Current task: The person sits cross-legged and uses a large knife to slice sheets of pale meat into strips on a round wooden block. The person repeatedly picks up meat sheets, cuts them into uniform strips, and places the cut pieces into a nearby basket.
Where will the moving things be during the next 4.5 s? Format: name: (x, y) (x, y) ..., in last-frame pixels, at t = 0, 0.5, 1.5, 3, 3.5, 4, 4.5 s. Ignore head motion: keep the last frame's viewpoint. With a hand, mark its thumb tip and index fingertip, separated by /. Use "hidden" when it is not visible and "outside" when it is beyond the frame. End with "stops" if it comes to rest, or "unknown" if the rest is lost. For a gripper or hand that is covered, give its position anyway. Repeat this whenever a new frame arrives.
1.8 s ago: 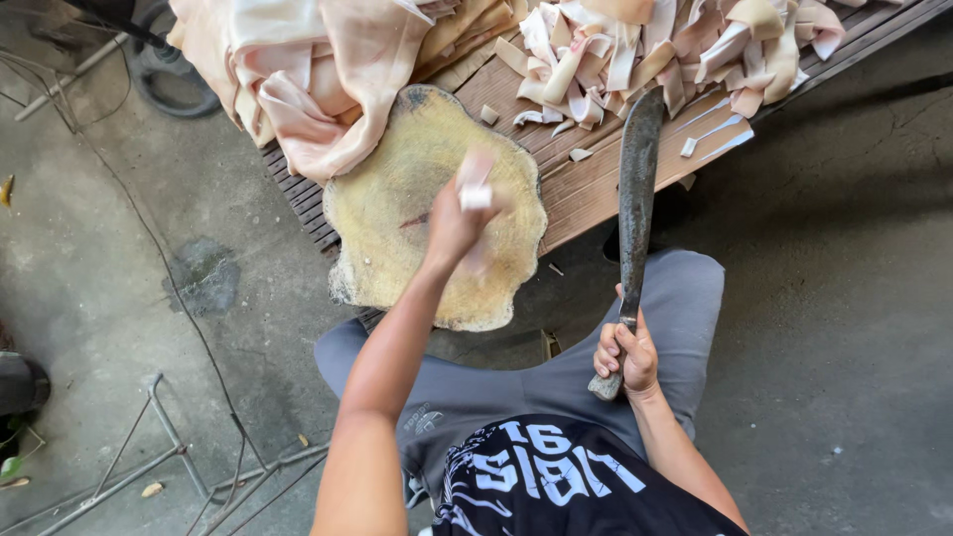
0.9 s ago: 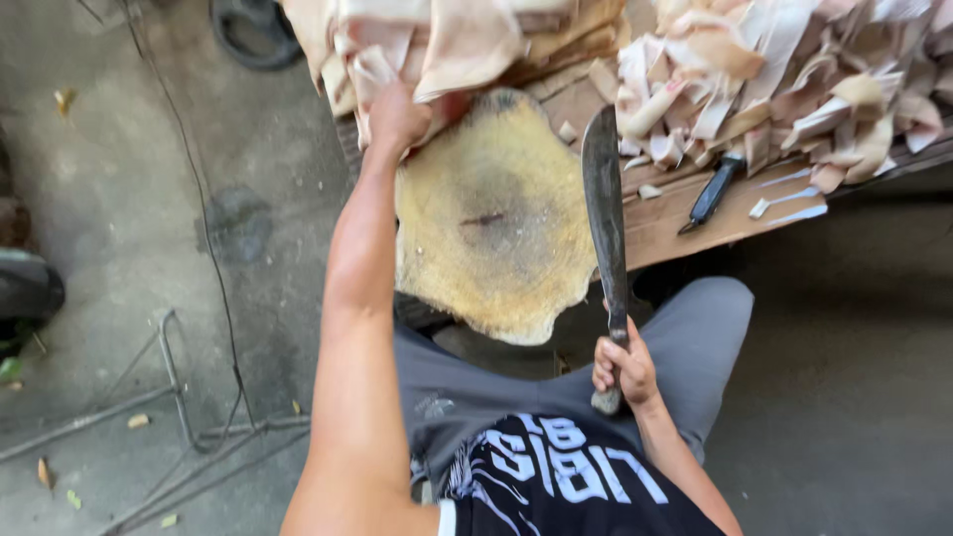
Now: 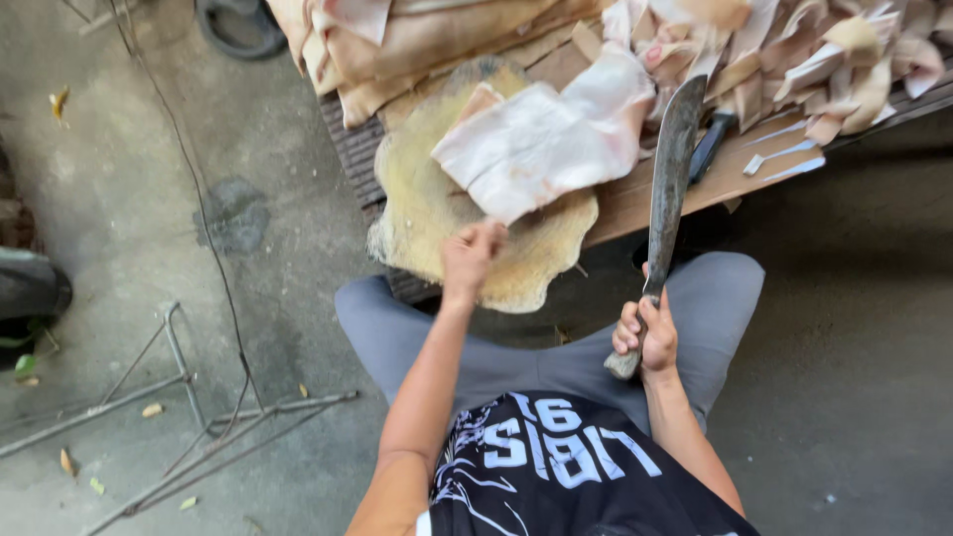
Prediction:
large machete knife: (664, 223) (627, 215) (614, 223) (548, 174) (590, 174) (567, 197) (507, 210)
long pale meat sheet: (543, 137) (564, 133) (552, 162) (510, 197) (508, 216) (467, 237) (463, 243)
left hand: (494, 216)/(498, 222) (522, 153)/(516, 127) (468, 238)/(455, 192) (428, 276)/(427, 263) (418, 281)/(419, 269) stops
right hand: (647, 301)/(651, 267) (616, 303)/(621, 271) (613, 298)/(613, 270) (610, 294)/(612, 250) (645, 296)/(650, 251) (624, 292)/(617, 253) (561, 298)/(552, 262)

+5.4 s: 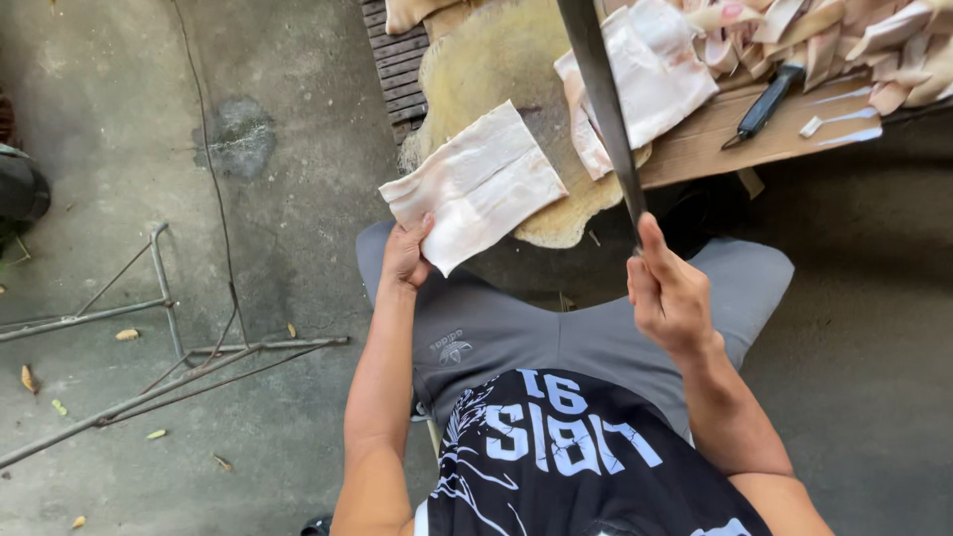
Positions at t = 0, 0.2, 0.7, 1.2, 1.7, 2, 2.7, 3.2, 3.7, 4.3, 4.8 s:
large machete knife: (610, 119) (548, 140) (614, 129) (555, 151) (553, 140) (573, 151) (551, 171) (582, 138) (650, 154) (597, 142) (562, 150)
long pale meat sheet: (476, 186) (479, 184) (500, 174) (472, 175) (479, 177) (478, 170) (494, 196) (520, 163) (507, 174) (505, 176) (506, 185)
left hand: (431, 217)/(431, 202) (431, 219)/(430, 203) (455, 203)/(452, 186) (442, 204)/(436, 186) (454, 202)/(451, 184) (454, 192)/(449, 173) (476, 198)/(469, 177) (473, 173)/(465, 167) (471, 194)/(472, 185) (474, 192)/(472, 181) (482, 190)/(482, 179)
right hand: (630, 264)/(648, 223) (593, 266)/(596, 240) (624, 235)/(636, 193) (591, 254)/(594, 213) (594, 264)/(596, 235) (606, 239)/(604, 204) (593, 259)/(592, 222) (614, 253)/(619, 220) (633, 296)/(665, 268) (616, 274)/(636, 236) (590, 253)/(594, 213)

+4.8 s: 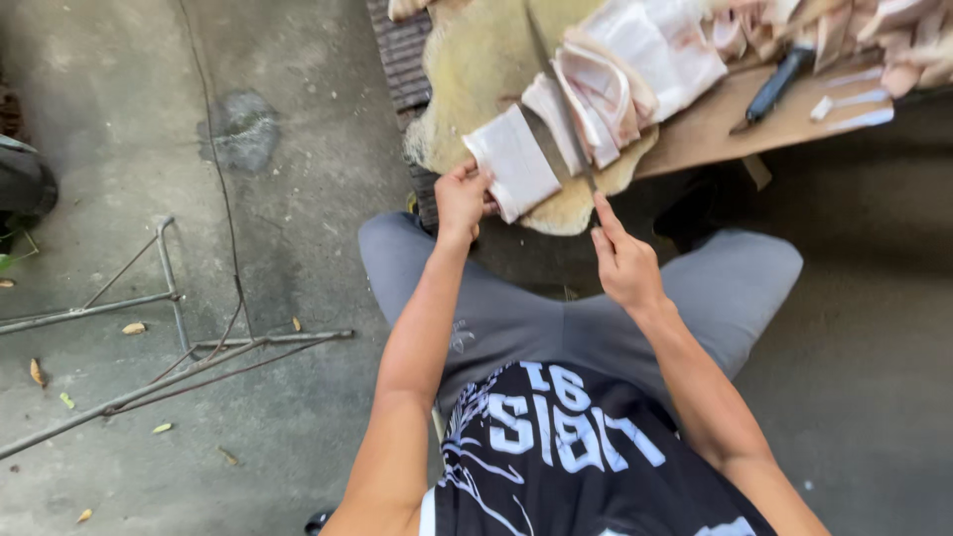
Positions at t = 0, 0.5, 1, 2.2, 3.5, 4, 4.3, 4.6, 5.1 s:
large machete knife: (569, 127) (527, 147) (542, 130) (701, 154) (742, 156) (716, 154) (718, 152) (659, 155) (628, 123)
squarish pale meat piece: (663, 52) (663, 52) (663, 52) (663, 52) (663, 52) (672, 39) (638, 52) (544, 109) (533, 143)
left hand: (486, 169)/(486, 158) (491, 165)/(490, 161) (462, 182)/(465, 180) (537, 129)/(582, 96) outside (623, 42)/(605, 33) (569, 60)/(565, 52) (477, 132)/(464, 130) (488, 171)/(481, 151)
right hand: (595, 233)/(600, 192) (566, 251)/(565, 216) (573, 270)/(578, 238) (672, 254)/(700, 221) (706, 238)/(738, 209) (682, 235)/(717, 201) (687, 242)/(723, 203) (651, 247)/(675, 205) (654, 232)/(660, 187)

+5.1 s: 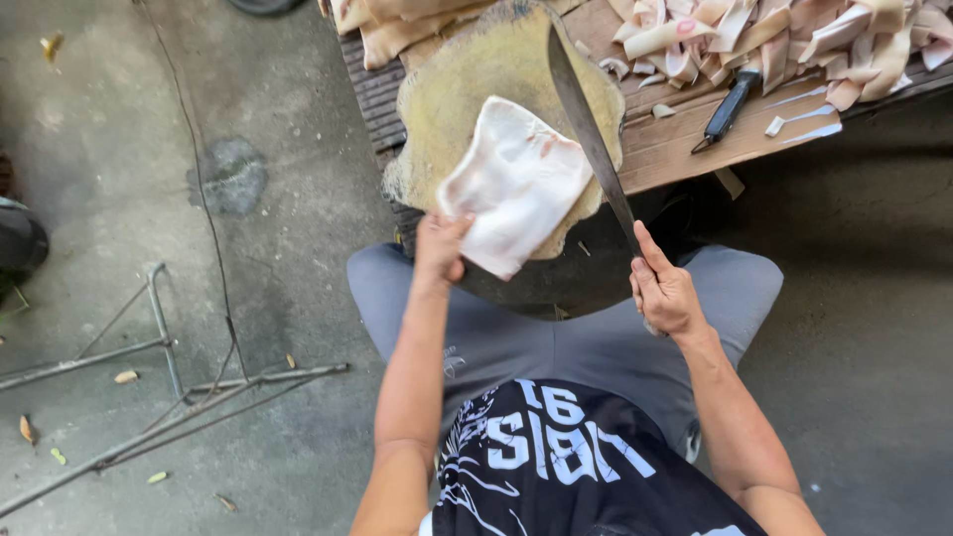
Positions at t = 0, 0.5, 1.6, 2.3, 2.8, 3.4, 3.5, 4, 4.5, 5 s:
large machete knife: (602, 164) (537, 138) (534, 138) (537, 158) (580, 136) (584, 138) (667, 158) (575, 172) (528, 161) (561, 152)
squarish pale meat piece: (514, 186) (504, 174) (491, 180) (504, 183) (494, 188) (499, 185) (500, 188) (478, 188) (493, 176) (498, 174)
left hand: (474, 212)/(467, 194) (445, 190)/(440, 173) (436, 188)/(439, 171) (460, 194)/(459, 177) (449, 193)/(446, 177) (464, 181)/(461, 171) (465, 187)/(461, 177) (441, 183)/(436, 173) (467, 210)/(455, 196) (467, 216)/(458, 200)
right hand: (635, 264)/(637, 221) (585, 232)/(580, 193) (592, 242)/(587, 208) (589, 256)/(584, 223) (612, 247)/(619, 204) (624, 269)/(632, 217) (648, 294)/(679, 265) (611, 236)/(606, 204) (573, 254)/(570, 217) (590, 262)/(592, 230)

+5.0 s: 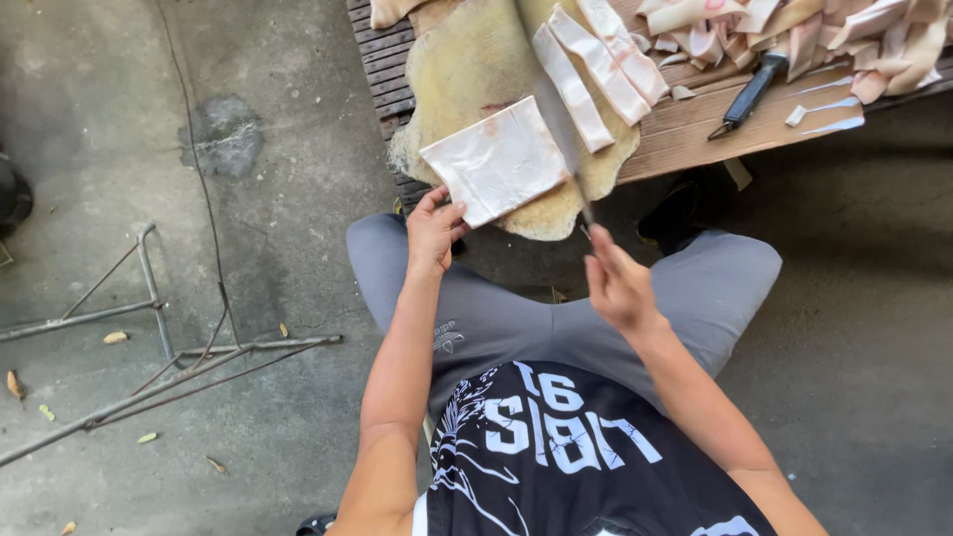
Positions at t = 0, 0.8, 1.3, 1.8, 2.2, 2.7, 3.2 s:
large machete knife: (561, 141) (518, 172) (573, 152) (563, 139) (499, 166) (686, 184) (747, 181)
squarish pale meat piece: (494, 161) (478, 184) (496, 158) (496, 169) (492, 165) hidden hidden
bunch of pale meat strips: (600, 63) (600, 63) (600, 63) (600, 63) (600, 63) (636, 72) (692, 6)
left hand: (461, 202)/(452, 186) (457, 205)/(451, 187) (485, 187)/(483, 179) (489, 186)/(489, 186) (465, 208)/(470, 210) (542, 143)/(596, 106) (547, 122)/(591, 82)
right hand: (584, 256)/(588, 224) (567, 257)/(560, 225) (604, 286)/(621, 253) (591, 254)/(595, 210) (544, 265)/(539, 229) (683, 278)/(672, 240) (736, 274)/(703, 231)

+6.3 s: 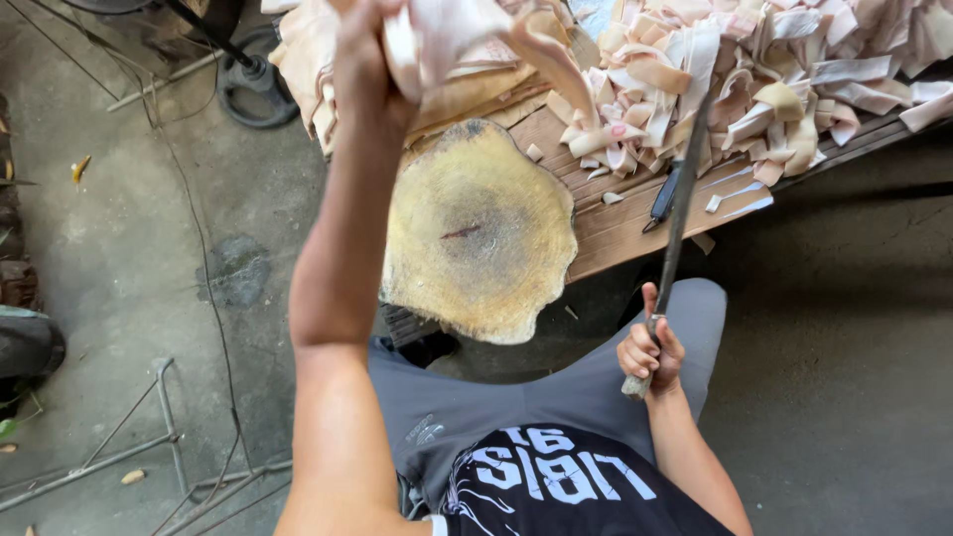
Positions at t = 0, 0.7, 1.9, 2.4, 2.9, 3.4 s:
large machete knife: (676, 231) (489, 224) (486, 227) (586, 252) (511, 220) (481, 236)
long pale meat sheet: (447, 37) (484, 241) (448, 266) (444, 261) (439, 261) (431, 261)
left hand: (394, 30)/(407, 28) (393, 286)/(401, 271) (395, 288)/(404, 273) (395, 293)/(396, 274) (400, 290)/(400, 273) (409, 290)/(408, 272)
right hand: (668, 321)/(650, 284) (526, 315)/(524, 281) (536, 322)/(530, 288) (567, 357)/(583, 342) (559, 331)/(557, 293) (540, 320)/(534, 286)

